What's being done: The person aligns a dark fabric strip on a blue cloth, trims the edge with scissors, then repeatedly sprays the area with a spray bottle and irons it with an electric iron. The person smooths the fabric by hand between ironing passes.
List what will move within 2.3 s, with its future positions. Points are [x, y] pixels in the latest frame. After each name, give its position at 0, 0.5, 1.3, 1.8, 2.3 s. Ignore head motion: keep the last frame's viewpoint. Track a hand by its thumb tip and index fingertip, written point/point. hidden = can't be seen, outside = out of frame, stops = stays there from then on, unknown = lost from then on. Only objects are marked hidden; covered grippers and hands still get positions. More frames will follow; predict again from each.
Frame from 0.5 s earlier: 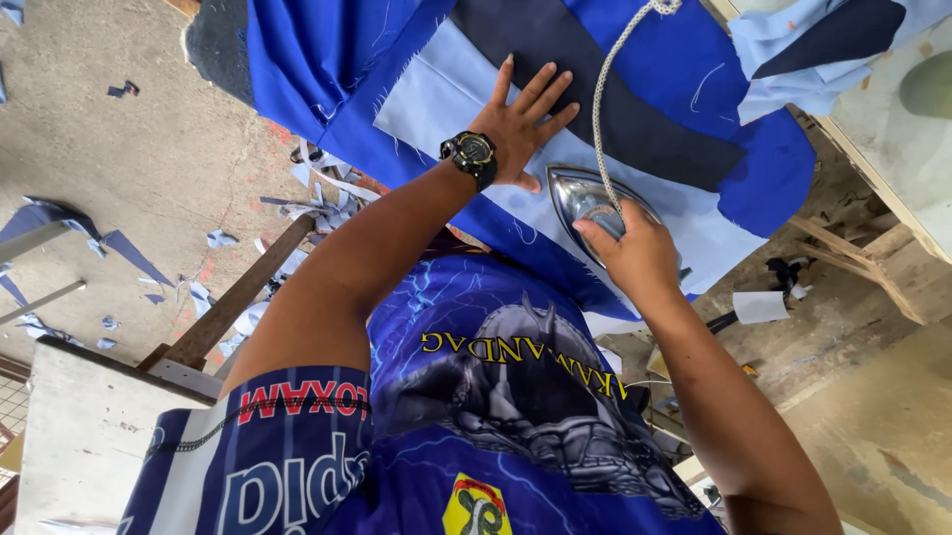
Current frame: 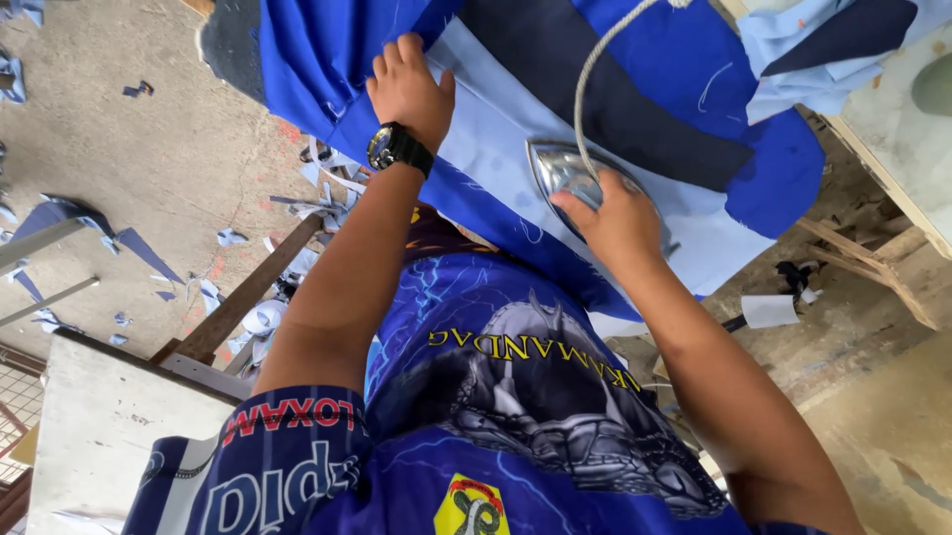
chrome electric iron: [592, 198] [557, 169] [544, 150] [645, 237] [682, 270]
blue cloth with navy and light blue panels: [547, 116] [546, 105] [548, 97] [542, 111] [539, 123]
left hand: [447, 72]/[420, 49] [448, 66]/[440, 66] [446, 60]/[438, 67] [442, 58]/[432, 71] [422, 68]/[408, 87]
right hand: [555, 197]/[596, 179] [523, 168]/[568, 151] [501, 144]/[550, 140] [640, 225]/[660, 234] [693, 250]/[694, 261]

